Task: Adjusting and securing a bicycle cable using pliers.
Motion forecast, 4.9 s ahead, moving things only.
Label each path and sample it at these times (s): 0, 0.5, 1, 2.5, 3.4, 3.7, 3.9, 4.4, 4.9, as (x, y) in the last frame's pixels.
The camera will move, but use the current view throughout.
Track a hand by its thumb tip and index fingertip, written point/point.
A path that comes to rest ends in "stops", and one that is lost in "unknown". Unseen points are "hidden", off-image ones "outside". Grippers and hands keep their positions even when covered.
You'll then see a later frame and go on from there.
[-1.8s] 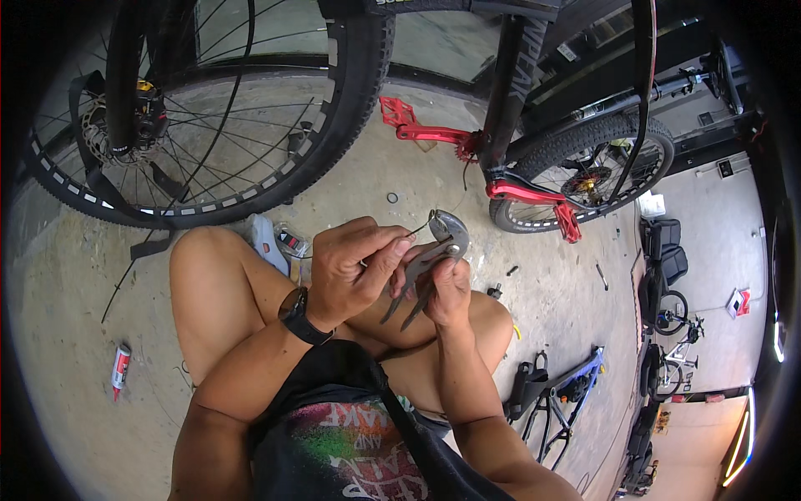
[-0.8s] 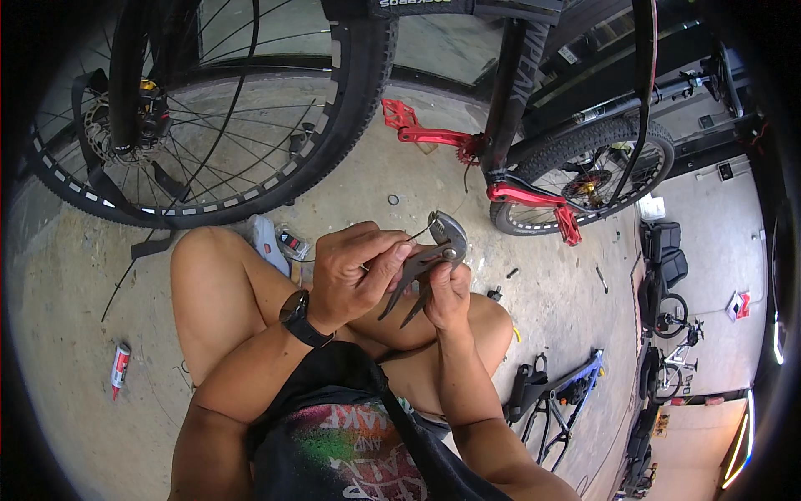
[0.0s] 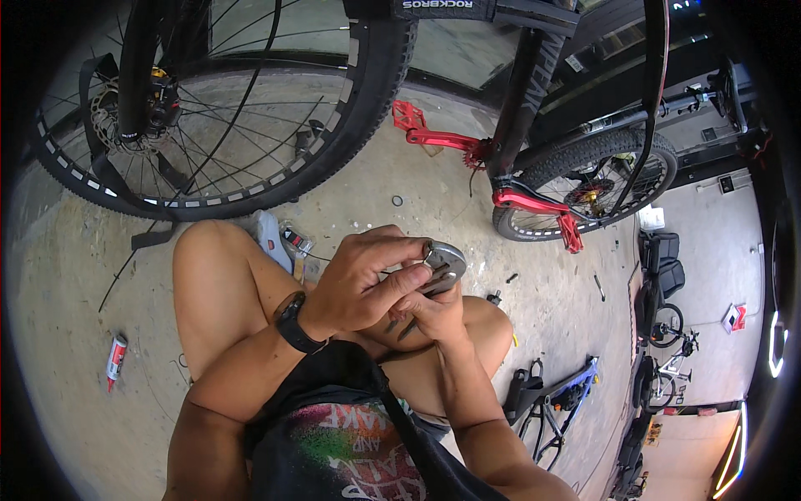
grey tongue-and-groove pliers: (437, 278) (354, 384) (413, 258) (413, 264) (409, 263) (409, 264) (409, 265) (406, 268) (402, 282)
thin bicycle cable: (421, 261) (373, 198) (354, 166) (393, 229) (394, 231) (392, 231) (391, 233) (388, 237) (389, 253)
left hand: (425, 274)/(430, 256) (373, 211)/(380, 210) (342, 171)/(356, 187) (383, 238)/(385, 230) (383, 242)/(385, 232) (381, 240)/(382, 230) (383, 239)/(383, 231) (389, 239)/(395, 214) (390, 262)/(397, 233)
right hand: (395, 296)/(402, 265) (375, 396)/(364, 382) (425, 244)/(410, 261) (424, 285)/(395, 298) (424, 284)/(395, 300) (425, 287)/(395, 304) (423, 288)/(394, 305) (425, 280)/(389, 292) (416, 295)/(379, 329)

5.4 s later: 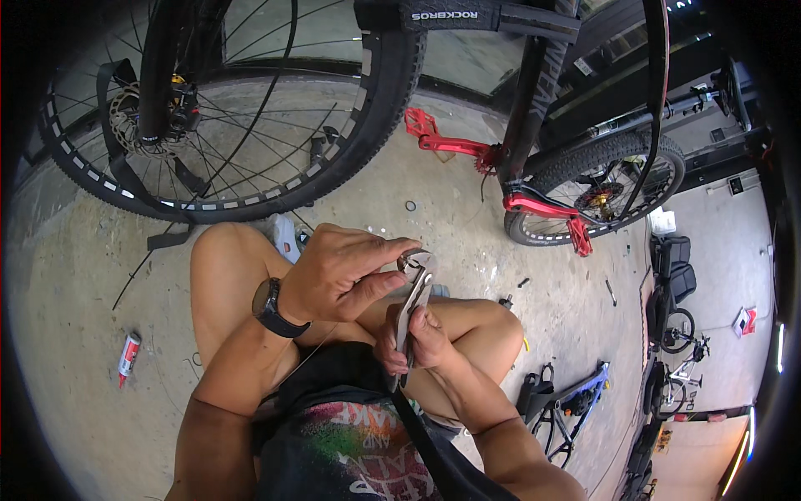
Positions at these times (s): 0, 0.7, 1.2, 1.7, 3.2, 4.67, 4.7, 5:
grey tongue-and-groove pliers: (416, 296) (427, 268) (435, 265) (453, 258) stops
thin bicycle cable: (398, 266) (409, 236) (423, 251) (441, 237) (435, 233) stops
left hand: (402, 279)/(413, 244) (393, 247)/(397, 231) (411, 258)/(415, 251) (429, 250)/(432, 244) (433, 237)/(425, 247) (433, 243)/(424, 252) stops
right hand: (425, 308)/(393, 343) (436, 276)/(405, 304) (421, 277)/(402, 264) (427, 276)/(414, 254) (424, 272)/(413, 271) (432, 267)/(424, 285) stops

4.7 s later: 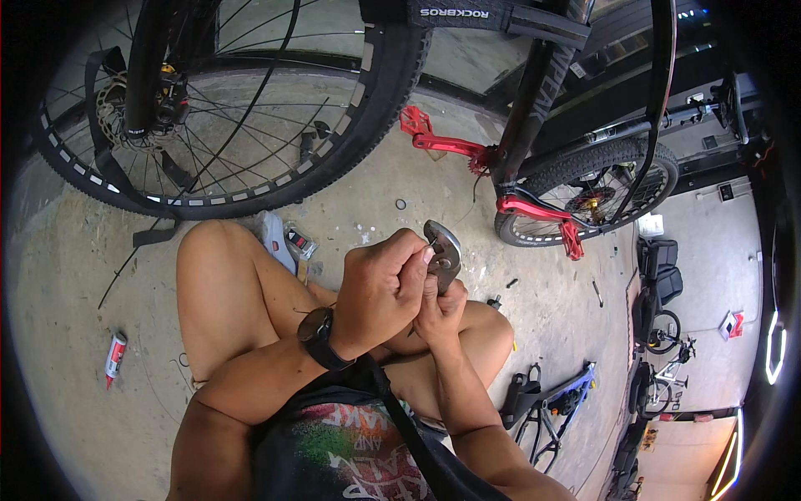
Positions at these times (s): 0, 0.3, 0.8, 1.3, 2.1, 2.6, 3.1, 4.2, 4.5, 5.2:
grey tongue-and-groove pliers: (443, 266) (443, 266) (438, 253) (450, 250) (418, 265) (430, 271) (432, 274) (406, 244) (407, 245) (435, 265)
thin bicycle cable: (431, 244) (428, 242) (388, 196) (361, 182) (401, 220) (403, 239) (406, 240) (351, 178) (363, 185) (412, 225)
left hand: (429, 248)/(420, 257) (424, 245)/(416, 256) (378, 197)/(385, 214) (352, 183)/(360, 195) (383, 217)/(393, 233) (388, 237)/(396, 252) (395, 238)/(399, 257) (338, 183)/(347, 192) (348, 191)/(358, 203) (400, 232)/(393, 235)
right hand: (426, 271)/(416, 289) (430, 274)/(415, 289) (461, 251)/(425, 237) (451, 252)/(427, 275) (417, 290)/(398, 287) (416, 293)/(410, 280) (420, 275)/(420, 268) (404, 263)/(390, 281) (402, 264)/(403, 267) (456, 284)/(423, 304)

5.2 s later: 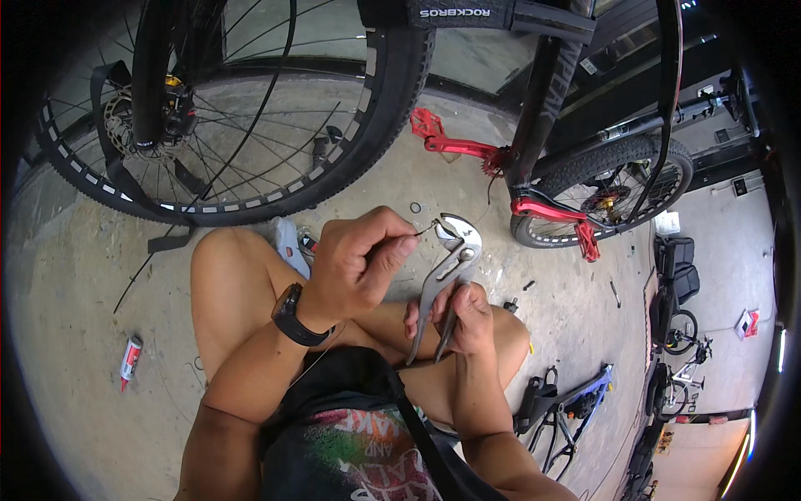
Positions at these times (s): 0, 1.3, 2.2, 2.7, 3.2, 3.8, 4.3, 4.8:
grey tongue-and-groove pliers: (448, 271) (439, 273) (443, 260) (450, 262) (454, 264) (454, 264) (453, 261) (473, 253)
thin bicycle cable: (422, 230) (428, 246) (429, 240) (425, 239) (426, 240) (426, 237) (427, 229) (440, 227)
left hand: (410, 238)/(404, 241) (421, 259)/(419, 253) (416, 251)/(416, 248) (416, 250)/(408, 257) (419, 249)/(404, 259) (415, 246)/(406, 260) (418, 235)/(407, 255) (422, 242)/(423, 253)
right hand: (469, 289)/(436, 310) (461, 294)/(428, 313) (464, 278)/(428, 285) (455, 285)/(434, 281) (456, 280)/(436, 275) (450, 276)/(440, 273) (440, 267)/(439, 269) (460, 257)/(453, 261)

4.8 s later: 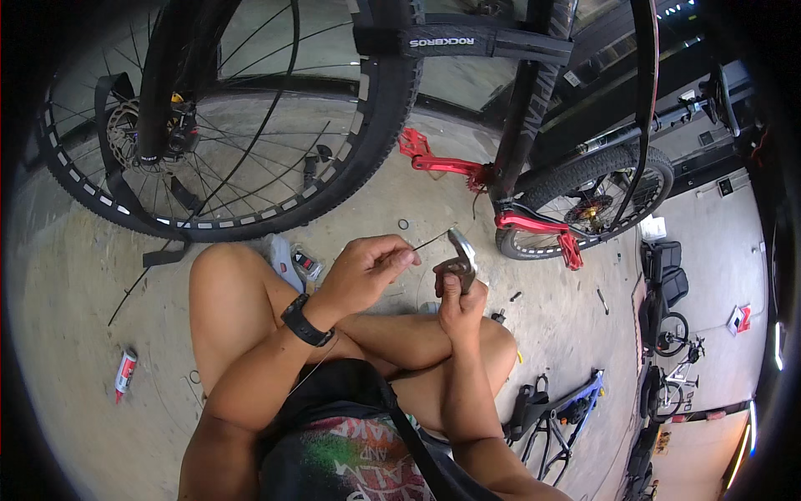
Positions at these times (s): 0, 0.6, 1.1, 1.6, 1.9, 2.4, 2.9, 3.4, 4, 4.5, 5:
grey tongue-and-groove pliers: (459, 266) (525, 269) (530, 260) (520, 260) (497, 252) (456, 255) (441, 257) (435, 258) (442, 263) (412, 288) (412, 288)
thin bicycle cable: (428, 242) (433, 260) (446, 257) (450, 257) (450, 257) (439, 218) (449, 213) (439, 216) (444, 217) (457, 218) (444, 218)
left hand: (412, 256)/(412, 266) (384, 281)/(383, 275) (388, 271)/(398, 274) (393, 267)/(418, 263) (410, 282)/(428, 261) (411, 229)/(423, 225) (428, 219)/(440, 215) (416, 219)/(431, 215) (412, 242)/(431, 230) (424, 242)/(437, 226) (422, 233)/(434, 208)
right hand: (447, 270)/(440, 274) (515, 274)/(494, 268) (529, 264)/(496, 260) (517, 265)/(486, 260) (497, 256)/(462, 258) (465, 248)/(440, 248) (449, 247)/(427, 249) (443, 247)/(424, 249) (435, 253)/(431, 257) (437, 226)/(435, 223) (474, 201)/(467, 196)

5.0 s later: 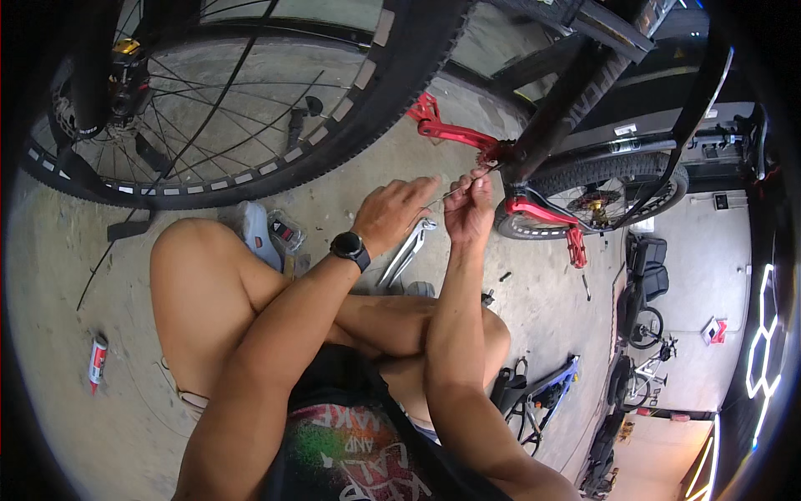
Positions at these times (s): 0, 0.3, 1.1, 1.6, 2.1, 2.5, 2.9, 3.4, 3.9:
thin bicycle cable: (448, 194) (474, 158) (417, 189) (445, 172) (441, 173) (417, 170) (511, 222) (502, 218) (505, 215)
left hand: (421, 209)/(438, 183) (405, 201)/(404, 191) (397, 213)/(390, 202) (290, 290)/(284, 264) (344, 251)/(339, 247) (129, 64)/(140, 59) unknown
right hand: (483, 179)/(476, 171) (480, 165)/(476, 159) (410, 177)/(402, 174) (431, 186)/(422, 180) (423, 181)/(419, 179) (409, 178)/(403, 176) stops

